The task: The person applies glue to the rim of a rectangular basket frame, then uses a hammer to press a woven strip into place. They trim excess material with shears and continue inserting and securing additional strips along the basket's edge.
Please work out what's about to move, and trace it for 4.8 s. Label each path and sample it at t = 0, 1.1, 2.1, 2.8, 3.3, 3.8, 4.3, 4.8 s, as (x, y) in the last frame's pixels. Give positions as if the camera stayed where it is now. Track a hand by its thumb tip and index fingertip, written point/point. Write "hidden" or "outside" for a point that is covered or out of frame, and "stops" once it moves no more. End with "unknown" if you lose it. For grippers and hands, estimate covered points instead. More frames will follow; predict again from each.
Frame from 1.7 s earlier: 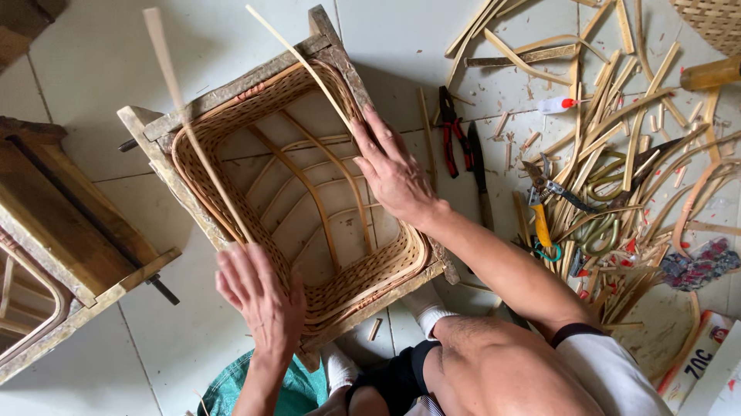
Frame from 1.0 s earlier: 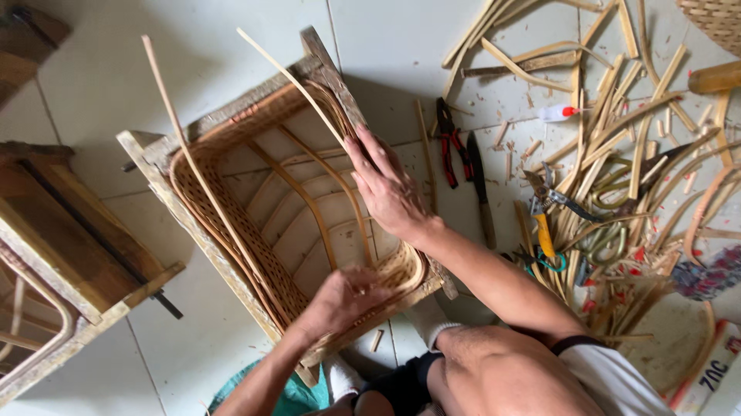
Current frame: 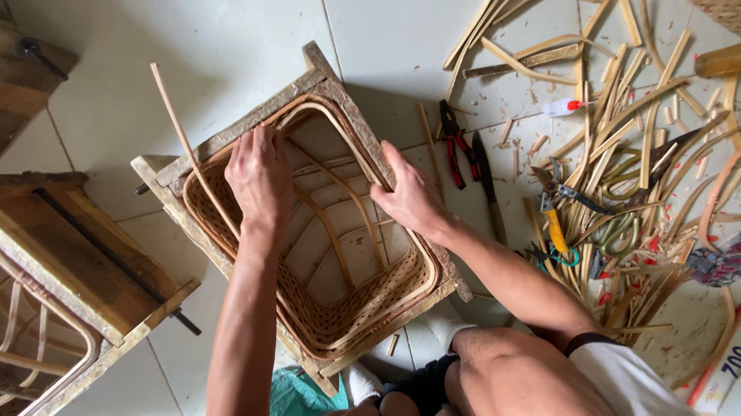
long bamboo rim strip: (384, 314) (382, 313) (394, 291) (377, 308) (382, 307) (379, 308) (379, 316) (375, 321)
left hand: (273, 131)/(269, 141) (300, 126)/(257, 98) (214, 187)/(176, 158) (235, 189)/(152, 187) (216, 200)/(159, 177) (215, 204)/(151, 178) (240, 150)/(248, 124) (233, 151)/(235, 150)
right hand: (370, 185)/(384, 134) (331, 117)/(344, 64) (330, 332)/(340, 319) (228, 142)/(250, 141) (225, 131)/(236, 129) (277, 119)/(271, 112) (270, 117)/(269, 117) (366, 165)/(360, 144)

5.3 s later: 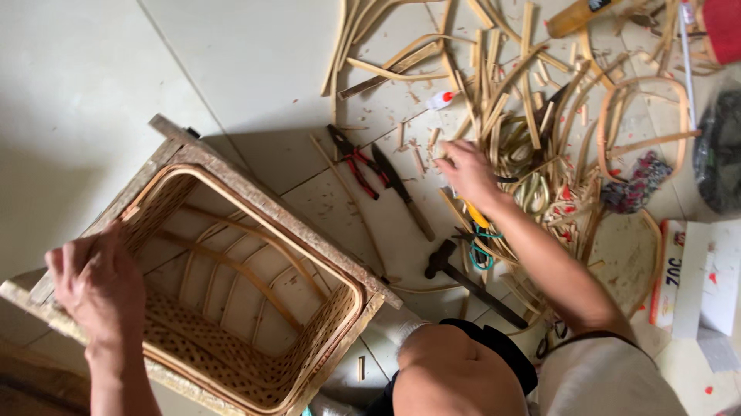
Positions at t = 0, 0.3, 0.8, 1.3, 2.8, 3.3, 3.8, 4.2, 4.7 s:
long bamboo rim strip: (324, 352) (328, 348) (320, 337) (317, 344) (316, 341) (316, 340) (323, 336) stops
yellow-handled shears: (475, 208) (462, 191) (436, 170) (274, 243) (202, 238) (208, 234) (400, 157) (468, 178) (448, 182)
left hand: (115, 240)/(120, 232) (113, 242)/(122, 232) (129, 215)/(127, 201) (130, 211)/(142, 202) (139, 232)/(140, 206) (139, 218)/(135, 201) (124, 220)/(133, 191) (156, 206)/(148, 201) (164, 214)/(139, 202)
right hand: (435, 166)/(440, 144) (458, 208)/(480, 153) (438, 206)/(416, 190) (282, 273)/(273, 253) (214, 265)/(197, 214) (226, 257)/(220, 240) (387, 173)/(384, 152) (449, 179)/(476, 137) (149, 191)/(172, 201)

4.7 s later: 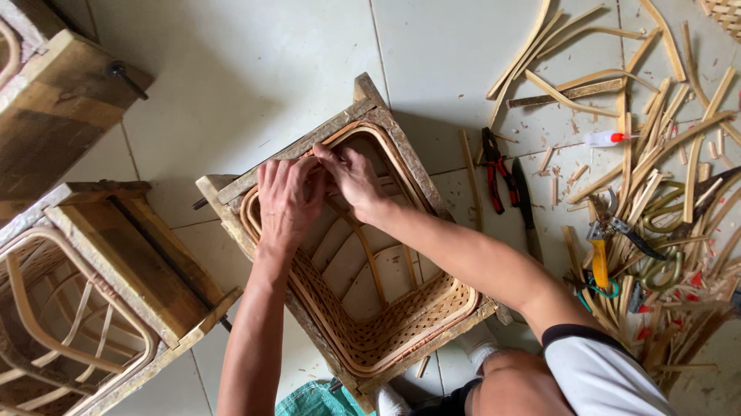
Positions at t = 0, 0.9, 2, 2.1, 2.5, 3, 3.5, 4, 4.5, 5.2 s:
long bamboo rim strip: (423, 337) (418, 346) (422, 336) (414, 338) (401, 353) (441, 313) (431, 328) (426, 338) (437, 339) (403, 343)
left hand: (321, 172)/(312, 156) (321, 189)/(318, 178) (321, 170)/(316, 169) (321, 166)/(315, 167) (309, 172)/(305, 177) (300, 180)/(304, 179) (303, 194)/(308, 175) (309, 193)/(307, 184) (293, 199)/(287, 201) (263, 211)/(259, 210)
right hand: (318, 148)/(322, 161) (324, 170)/(332, 165) (366, 238)/(387, 244) (441, 307)/(442, 298) (426, 358)/(406, 334) (386, 370)/(388, 364) (284, 244)/(283, 236) (296, 252)/(292, 253) (510, 201)/(513, 189) (567, 321)/(585, 303)

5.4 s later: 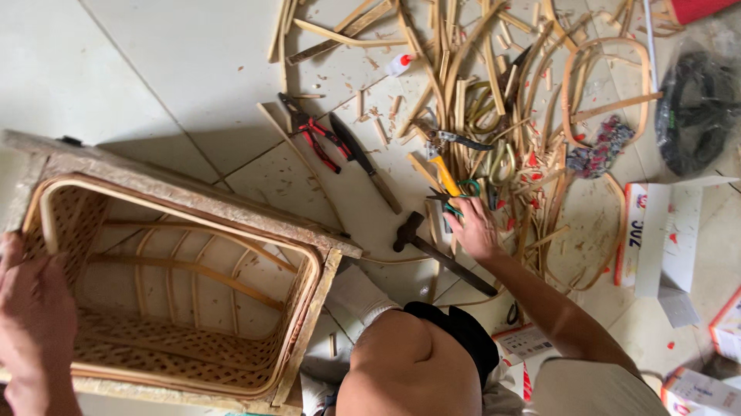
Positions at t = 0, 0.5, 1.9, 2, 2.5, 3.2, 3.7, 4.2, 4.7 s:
woven basket in wooden frame: (156, 283) (156, 283) (156, 283) (156, 283) (156, 283) (156, 283) (156, 283) (166, 269) (165, 274)
long bamboo rim strip: (295, 324) (303, 298) (296, 290) (285, 319) (291, 299) (291, 296) (298, 288) (286, 312) (294, 315)
dark hammer: (440, 255) (441, 213) (284, 301) (305, 276) (350, 279) (406, 198) (401, 205) stops
left hand: (53, 260)/(48, 262) (71, 228)/(63, 231) (66, 207)/(65, 210) (61, 209)/(66, 212) (61, 220)/(57, 218) (74, 220)/(71, 211) (91, 218)/(89, 209) (92, 226)/(89, 213) (72, 231)/(66, 229)
right hand: (433, 218)/(444, 201) (436, 226)/(441, 211) (304, 307)/(288, 290) (319, 285)/(298, 271) (355, 296)/(322, 279) (400, 198)/(404, 178) (288, 226)/(283, 223) (139, 339)/(131, 328) (125, 327)/(125, 317)

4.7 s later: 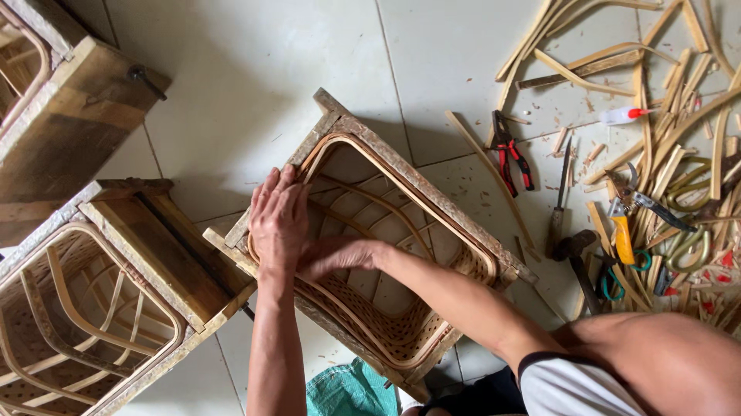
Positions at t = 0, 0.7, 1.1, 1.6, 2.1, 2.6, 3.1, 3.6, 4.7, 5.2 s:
long bamboo rim strip: (440, 326) (462, 311) (458, 337) (465, 322) (458, 319) (456, 318) (452, 314) (448, 315) (484, 295) (484, 295)
pale curved bamboo strip: (523, 40) (523, 40) (523, 40) (550, 21) (587, 146) (432, 219) (418, 220) (411, 220) (406, 190) (406, 190)
left hand: (302, 185)/(299, 181) (297, 182)/(290, 168) (292, 185)/(274, 169) (288, 197)/(267, 180) (291, 187)/(287, 176) (292, 185)/(288, 175) (294, 180)/(283, 161) (290, 188)/(304, 158) (271, 219)/(242, 237) (274, 236)/(245, 250)
right hand: (303, 273)/(299, 264) (399, 188)/(375, 184) (336, 201)/(324, 194) (502, 70)/(503, 73) (472, 7)/(462, 36) (325, 148)/(313, 128) (327, 170)/(314, 149) (320, 191)/(308, 177) (515, 273)/(514, 247) (473, 141)/(466, 140)

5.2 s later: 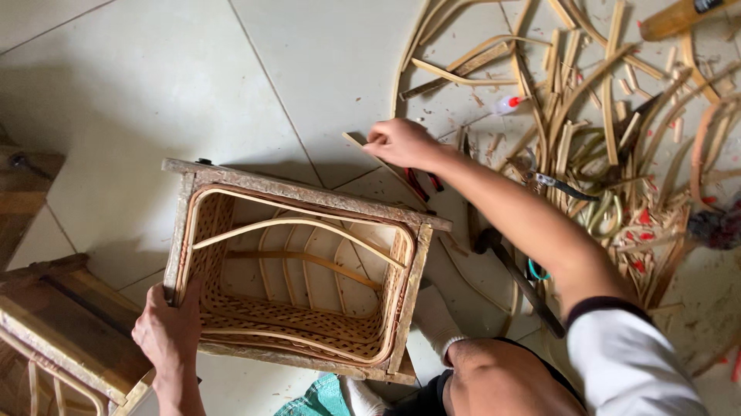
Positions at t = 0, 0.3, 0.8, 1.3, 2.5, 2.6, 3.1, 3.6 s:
woven basket in wooden frame: (295, 275) (294, 267) (285, 263) stops
flat bamboo strip: (399, 177) (383, 132) (258, 254) (271, 248) (507, 180) stops
long curved bamboo strip: (405, 60) (405, 60) (405, 60) (405, 60) (395, 49) (376, 82) (274, 245) (281, 244)
left hand: (201, 279)/(175, 299) (192, 276)/(162, 270) (193, 270)/(165, 262) (193, 272)/(167, 261) (189, 282)/(163, 270) (188, 279)/(163, 268) (190, 272)/(164, 261) (188, 271)/(166, 264)
right hand: (378, 149)/(374, 149) (342, 88)/(339, 97) (181, 237)/(157, 215) (204, 229)/(183, 213) (361, 46)/(342, 31) (326, 79)/(293, 51) (207, 246)/(183, 227) (221, 247)/(202, 232)

